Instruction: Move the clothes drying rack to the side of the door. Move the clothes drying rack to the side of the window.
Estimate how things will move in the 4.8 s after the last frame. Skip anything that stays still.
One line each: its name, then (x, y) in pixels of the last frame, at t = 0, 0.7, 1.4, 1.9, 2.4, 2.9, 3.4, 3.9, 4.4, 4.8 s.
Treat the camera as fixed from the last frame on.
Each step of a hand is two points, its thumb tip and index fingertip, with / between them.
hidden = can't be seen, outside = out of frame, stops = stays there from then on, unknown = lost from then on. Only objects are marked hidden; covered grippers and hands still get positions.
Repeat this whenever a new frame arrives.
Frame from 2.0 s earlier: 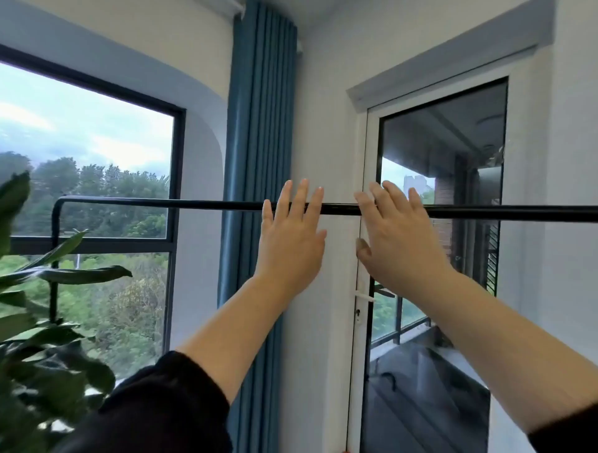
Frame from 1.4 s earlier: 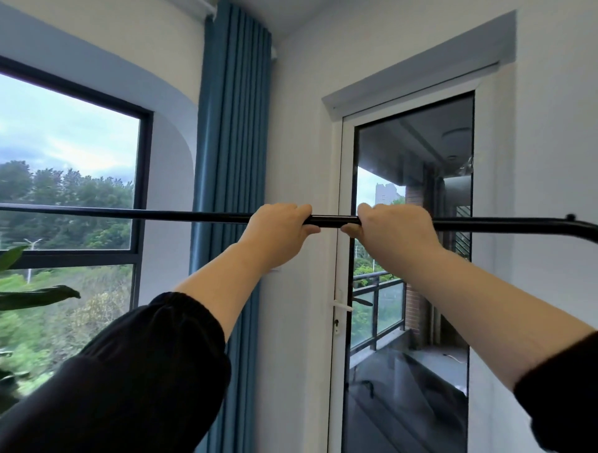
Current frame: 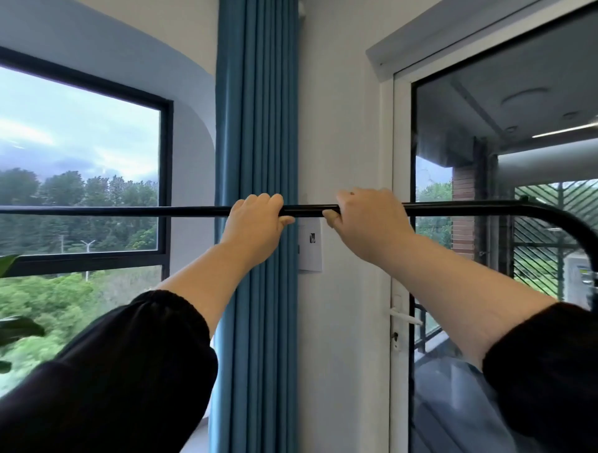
black metal clothes drying rack: (308, 211) (380, 209) (231, 215) (269, 217) (269, 217) (269, 217) (339, 364) (306, 358) (223, 353) (167, 362)
left hand: (290, 209)/(274, 212) (352, 208)/(349, 210) (207, 214)/(211, 209) (246, 254)/(253, 220) (293, 353)/(300, 330) (331, 393)/(320, 367) (338, 414)/(337, 416) (303, 408)/(308, 417) (225, 408)/(230, 414) (172, 414)/(177, 418)
right hand: (325, 203)/(346, 210) (407, 207)/(417, 206) (241, 213)/(259, 219) (302, 250)/(302, 218) (345, 334)/(364, 309) (347, 356)/(360, 347) (329, 382)/(328, 380) (299, 379)/(299, 379) (221, 375)/(219, 375) (166, 381)/(165, 379)

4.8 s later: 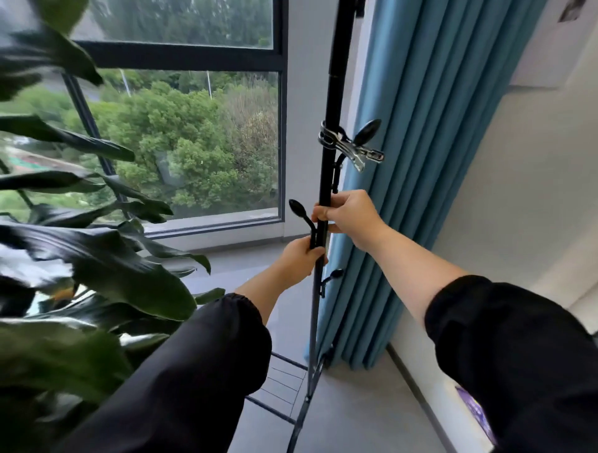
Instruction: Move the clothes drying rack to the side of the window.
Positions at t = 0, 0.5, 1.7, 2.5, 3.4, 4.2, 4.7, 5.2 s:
black metal clothes drying rack: (325, 191) (246, 188) (323, 139) (335, 68) outside outside outside outside
left hand: (318, 249)/(324, 256) (254, 244)/(263, 250) (320, 185)/(319, 188) (307, 114)/(306, 88) outside outside outside outside
right hand: (314, 213)/(314, 212) (245, 208)/(242, 208) (319, 162)/(317, 160) (358, 53)/(376, 32) outside outside outside outside

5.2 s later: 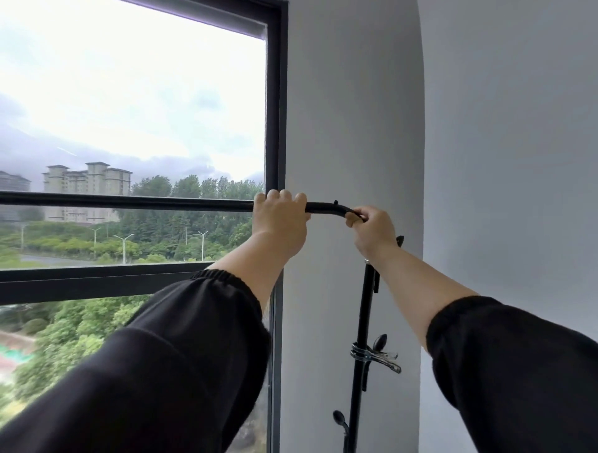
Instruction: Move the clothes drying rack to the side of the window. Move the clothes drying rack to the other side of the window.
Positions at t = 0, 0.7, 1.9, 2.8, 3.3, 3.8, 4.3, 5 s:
black metal clothes drying rack: (327, 208) (362, 303) (362, 386) (341, 360) (335, 338) (323, 319) (333, 314) (338, 319)
left hand: (308, 209)/(296, 200) (329, 284)/(337, 242) outside/(344, 438) (340, 423)/(341, 422) (331, 393)/(331, 394) (318, 361)/(312, 364) (328, 353)/(321, 356) (321, 351)/(321, 356)
right hand: (349, 212)/(343, 218) (380, 267)/(374, 247) (364, 407)/(365, 391) (334, 384)/(335, 379) (327, 358)/(328, 356) (316, 333)/(319, 330) (326, 328)/(328, 322) (332, 326)/(341, 336)

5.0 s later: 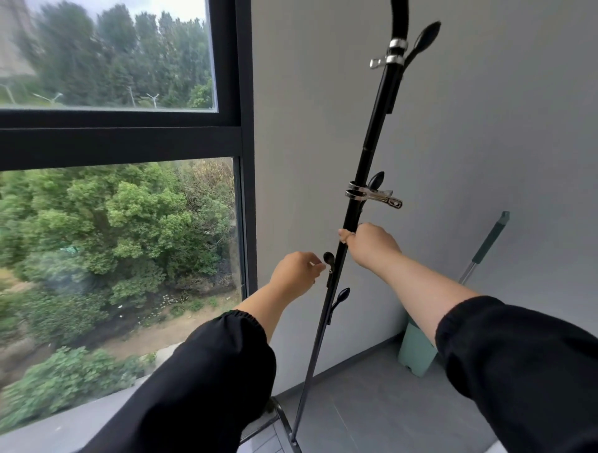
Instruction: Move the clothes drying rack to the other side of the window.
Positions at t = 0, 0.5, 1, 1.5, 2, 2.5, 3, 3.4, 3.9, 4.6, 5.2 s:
black metal clothes drying rack: (352, 217) (399, 190) (399, 190) outside outside outside outside outside hidden hidden hidden
left hand: (321, 263)/(320, 269) (311, 271)/(317, 276) (144, 183)/(172, 165) unknown
right hand: (342, 228)/(353, 241) (380, 233)/(384, 248) (268, 120)/(267, 127) unknown

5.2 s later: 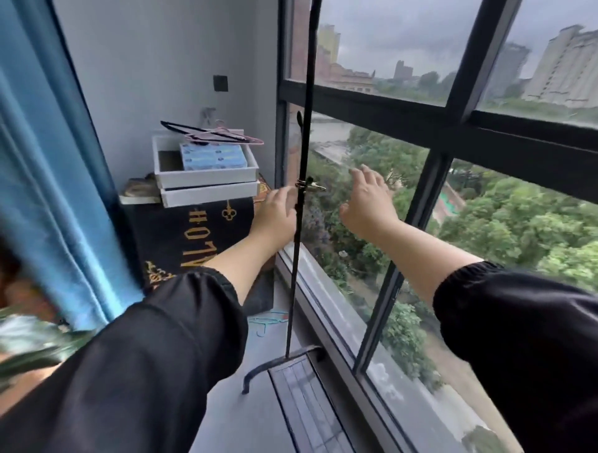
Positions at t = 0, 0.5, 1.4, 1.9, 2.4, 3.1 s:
black metal clothes drying rack: (301, 205) (301, 205) (315, 187) (304, 181) (285, 169) (273, 159)
left hand: (290, 207)/(289, 186) (274, 200)/(275, 189) (314, 205)/(311, 206) (304, 197)/(301, 197) (285, 180)/(282, 180) (272, 170)/(270, 169)
right hand: (348, 204)/(355, 166) (303, 184)/(316, 165) (314, 165)/(311, 157) (304, 158)/(300, 152) (283, 144)/(279, 139) (270, 137)/(267, 132)

